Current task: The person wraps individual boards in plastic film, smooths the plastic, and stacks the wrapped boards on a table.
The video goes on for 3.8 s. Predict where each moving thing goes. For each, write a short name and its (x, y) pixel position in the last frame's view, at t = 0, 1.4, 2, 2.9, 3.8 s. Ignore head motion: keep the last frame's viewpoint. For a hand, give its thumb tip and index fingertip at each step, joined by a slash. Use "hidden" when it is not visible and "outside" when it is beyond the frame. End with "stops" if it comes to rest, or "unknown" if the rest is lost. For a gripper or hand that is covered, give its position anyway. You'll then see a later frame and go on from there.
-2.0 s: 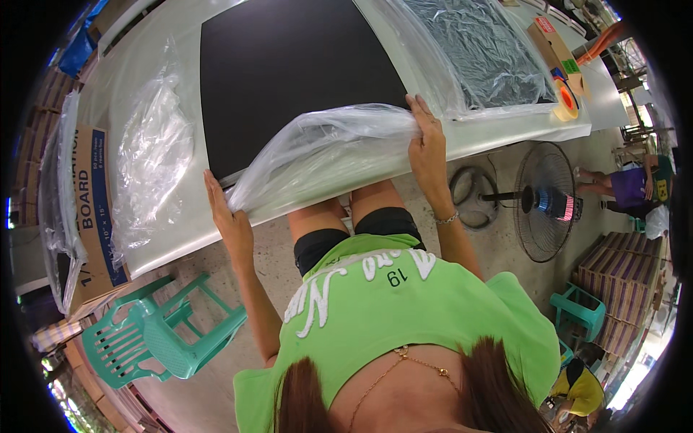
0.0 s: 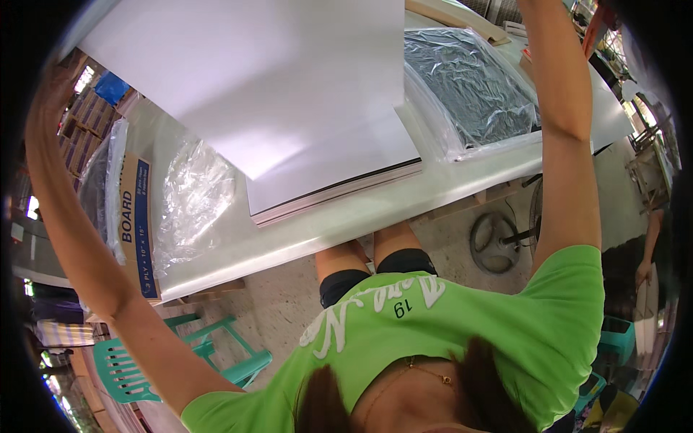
black-and-white illustration board: (260, 60) (272, 14) (276, 27) (345, 173) (345, 181)
clear plastic sleeve: hidden outside (255, 10) (329, 117) (344, 174)
right hand: outside (425, 32)/(413, 15) (417, 63)/(421, 39) (440, 155)/(443, 151) (469, 226)/(466, 216)

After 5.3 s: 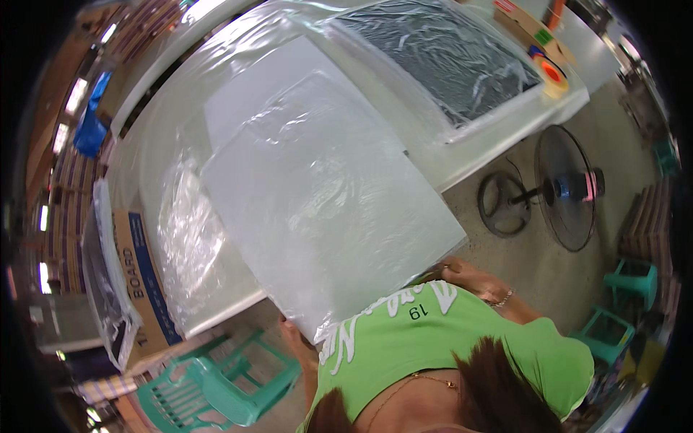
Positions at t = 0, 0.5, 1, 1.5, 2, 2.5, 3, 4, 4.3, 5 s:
black-and-white illustration board: (325, 200) (329, 199) (325, 185) (317, 189) (304, 199) (309, 168) (406, 37) (428, 34) stops
clear plastic sleeve: (325, 200) (329, 199) (325, 185) (317, 189) (304, 199) (309, 168) (406, 37) (428, 34) stops
left hand: (287, 319)/(282, 309) (312, 299)/(285, 297) (339, 290)/(306, 281) (339, 300)/(314, 289) (345, 291)/(323, 278) (347, 293)/(327, 278) (353, 284)/(347, 271) (364, 282)/(365, 275) stops
right hand: (441, 271)/(430, 272) (400, 264)/(401, 251) (390, 242)/(402, 213) (395, 236)/(401, 210) (396, 231)/(404, 198) (401, 211)/(409, 173) (473, 83)/(482, 70) (483, 72)/(490, 70) (475, 72)/(486, 70) (477, 66)/(493, 68)

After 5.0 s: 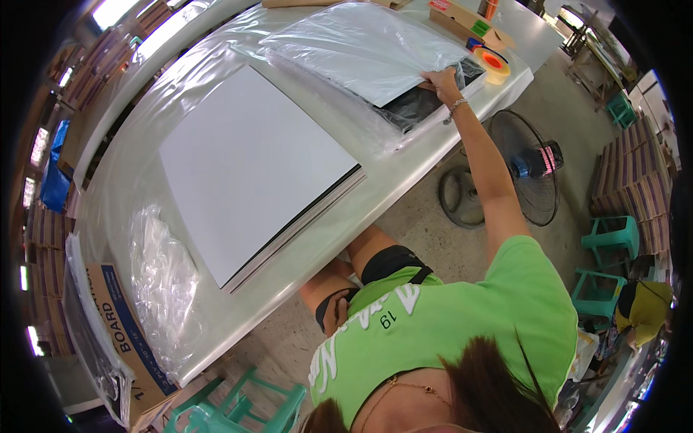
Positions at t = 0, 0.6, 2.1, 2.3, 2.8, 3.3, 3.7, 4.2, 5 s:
black-and-white illustration board: (366, 48) (343, 57) stops
clear plastic sleeve: (366, 48) (343, 57) stops
left hand: (341, 299)/(343, 293) (207, 330)/(214, 326) (180, 299)/(177, 297) (173, 299)/(164, 294) (181, 297)/(175, 291) (178, 300)/(173, 291) (174, 309)/(168, 301) (168, 307)/(164, 305) (163, 310)/(160, 311)
right hand: (418, 69)/(434, 68) (380, 87)/(379, 78) (367, 207)/(344, 160) (535, 376)/(521, 341) (525, 373)/(520, 361) (463, 414)/(484, 410) (517, 410)/(527, 396) (202, 321)/(200, 324) (170, 305)/(153, 305)

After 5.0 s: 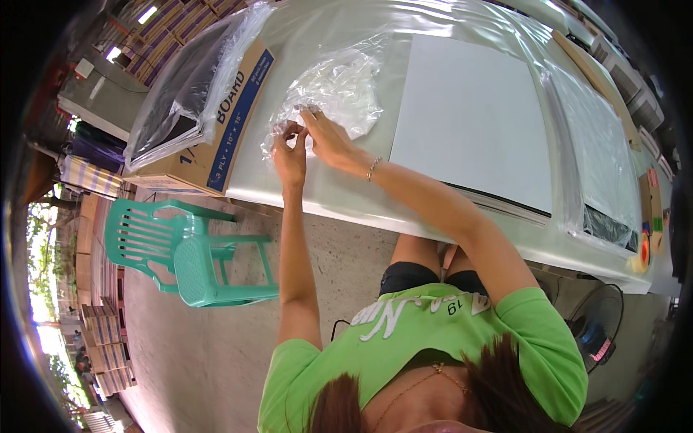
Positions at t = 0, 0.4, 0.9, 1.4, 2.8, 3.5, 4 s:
clear plastic sleeve: hidden (324, 103) (322, 104) (317, 108) (385, 166) (487, 255) (455, 264)
left hand: (304, 130)/(298, 128) (303, 134)/(302, 129) (329, 129)/(321, 120) (323, 135)/(328, 124) (328, 141)/(323, 124) (417, 185)/(401, 182) (346, 145)/(330, 134)
right hand: (316, 134)/(303, 117) (321, 115)/(319, 117) (329, 111)/(328, 113) (321, 116)/(320, 111) (477, 201)/(474, 201) (554, 230)/(548, 229) (528, 230)/(522, 232)

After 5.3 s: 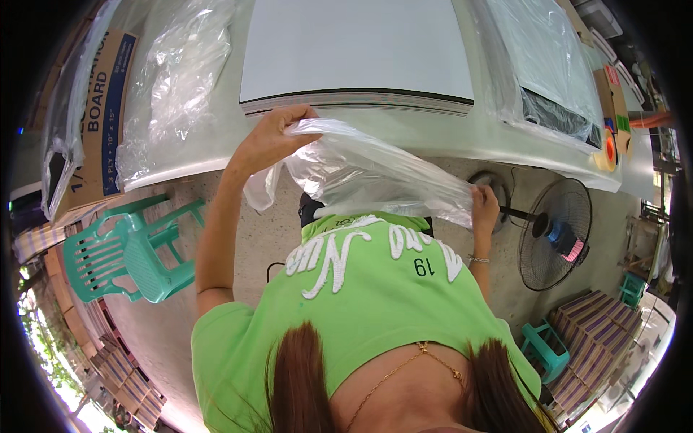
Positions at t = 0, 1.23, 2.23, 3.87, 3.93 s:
clear plastic sleeve: (374, 173) (370, 171) (380, 160) (470, 232) (472, 232)
clear plastic sleeve: hidden hidden (328, 182) (243, 188) (250, 171)
left hand: (316, 137)/(318, 128) (346, 159)/(337, 119) (350, 148)/(351, 156) (196, 149)/(208, 129) (225, 137)/(240, 120)
right hand: (474, 189)/(479, 188) (438, 118)/(425, 114) (445, 116)/(446, 111) (543, 241)/(540, 237) (542, 225)/(537, 222)

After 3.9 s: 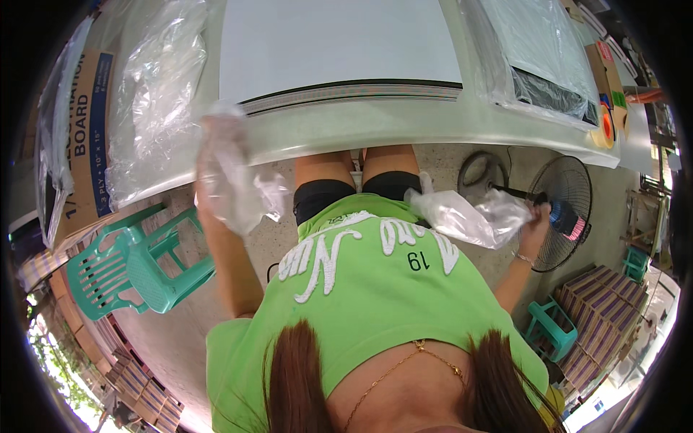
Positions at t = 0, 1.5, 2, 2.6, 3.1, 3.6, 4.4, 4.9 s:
clear plastic sleeve: (471, 216) (343, 174) (352, 174) (333, 158) (397, 161) (315, 177) (337, 145) (369, 149)
clear plastic sleeve: (236, 179) (157, 109) hidden hidden hidden hidden hidden hidden
left hand: (206, 147)/(220, 127) (260, 129)/(235, 105) (293, 119)/(316, 121) (232, 137)/(244, 115) (255, 130)/(283, 121) (156, 165)/(182, 129) (149, 180)/(153, 145) (211, 173)/(207, 143)
right hand: (542, 205)/(537, 203) (439, 130)/(425, 132) (436, 152)/(401, 155) (450, 145)/(400, 153) (557, 144)/(518, 118) (471, 172)/(427, 166) (475, 147)/(443, 147) (500, 136)/(501, 126)

